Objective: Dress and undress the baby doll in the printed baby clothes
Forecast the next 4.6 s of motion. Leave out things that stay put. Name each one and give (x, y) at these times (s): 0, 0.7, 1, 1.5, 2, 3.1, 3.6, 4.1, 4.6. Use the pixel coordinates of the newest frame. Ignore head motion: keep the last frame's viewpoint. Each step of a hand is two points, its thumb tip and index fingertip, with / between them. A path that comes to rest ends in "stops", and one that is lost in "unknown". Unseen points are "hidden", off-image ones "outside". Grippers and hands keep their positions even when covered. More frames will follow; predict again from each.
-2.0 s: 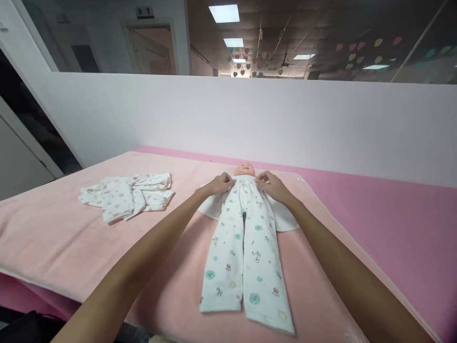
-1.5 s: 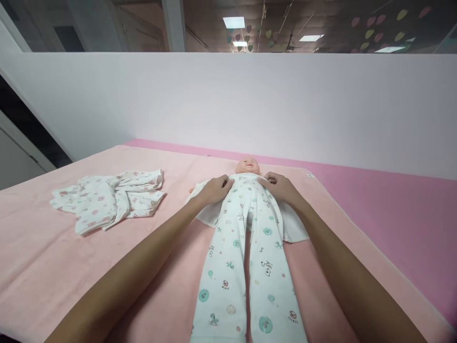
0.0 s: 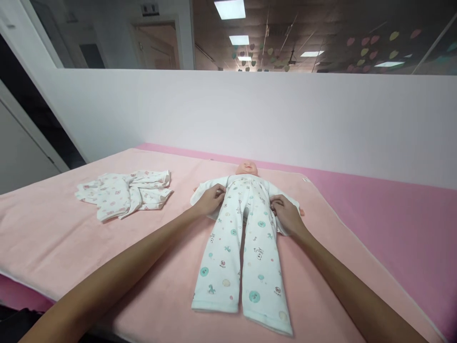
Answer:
left hand: (227, 192)/(227, 192) (229, 198)/(228, 188) (229, 195)/(228, 187) (227, 194)/(228, 187) (229, 200)/(225, 198) (231, 199)/(227, 201) (230, 197)/(224, 202) stops
right hand: (272, 199)/(269, 200) (264, 201)/(266, 192) (265, 200)/(267, 192) (270, 201)/(266, 197) (265, 204)/(264, 203) (266, 206)/(267, 209) (271, 208)/(272, 209) (267, 204)/(270, 208) (268, 202)/(267, 207)

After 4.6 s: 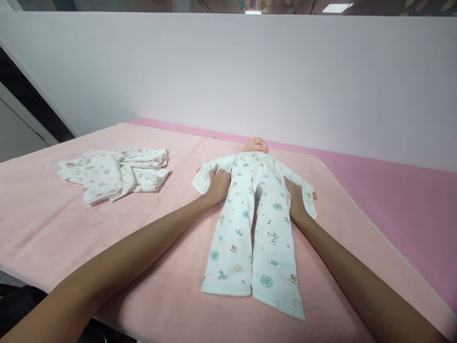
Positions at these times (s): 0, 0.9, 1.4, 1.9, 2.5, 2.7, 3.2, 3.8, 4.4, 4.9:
left hand: (232, 180)/(230, 187) (234, 185)/(233, 188) (235, 181)/(236, 181) (235, 177)/(234, 175) (237, 168)/(242, 169) (238, 166)/(238, 170) (243, 163)/(246, 172) (232, 176)/(237, 172) (242, 172)/(245, 154) (242, 169)/(243, 155)
right hand: (280, 186)/(278, 192) (278, 182)/(274, 190) (276, 184)/(272, 190) (274, 188)/(272, 185) (281, 174)/(274, 161) (282, 172)/(275, 164) (275, 171)/(275, 166) (281, 182)/(275, 179) (278, 176)/(279, 166) (278, 176)/(278, 169)

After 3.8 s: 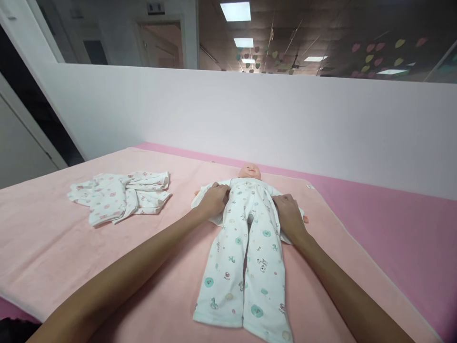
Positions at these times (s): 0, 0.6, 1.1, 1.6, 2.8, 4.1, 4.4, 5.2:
left hand: (228, 198)/(232, 194) (237, 194)/(240, 178) (237, 191)/(238, 178) (237, 191)/(238, 178) (231, 192)/(241, 180) unknown
right hand: (272, 204)/(267, 201) (270, 198)/(270, 189) (270, 198)/(270, 191) stops

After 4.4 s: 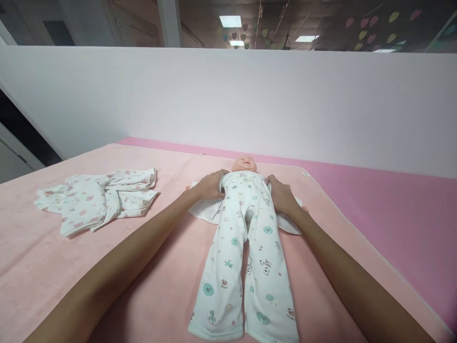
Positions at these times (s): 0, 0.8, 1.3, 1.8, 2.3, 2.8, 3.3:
left hand: (229, 195)/(231, 174) (229, 189)/(228, 173) (232, 183)/(231, 173) stops
right hand: (264, 194)/(266, 187) (266, 190)/(267, 185) (268, 185)/(266, 184) (265, 188)/(264, 182) stops

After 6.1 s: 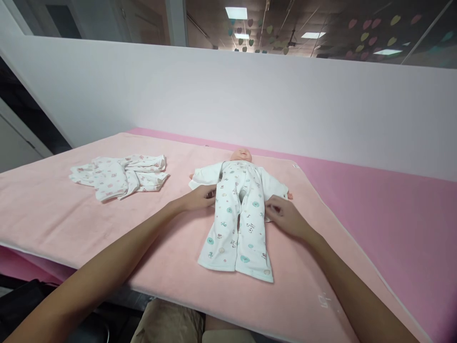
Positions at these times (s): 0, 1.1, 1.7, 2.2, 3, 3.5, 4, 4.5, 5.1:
right hand: (268, 207)/(265, 210) (252, 200)/(255, 196) (262, 209)/(269, 212) (268, 172)/(269, 179) (259, 170)/(257, 169) (249, 197)/(252, 198) (267, 211)/(260, 205) (266, 218)/(279, 223) (263, 216)/(273, 221)

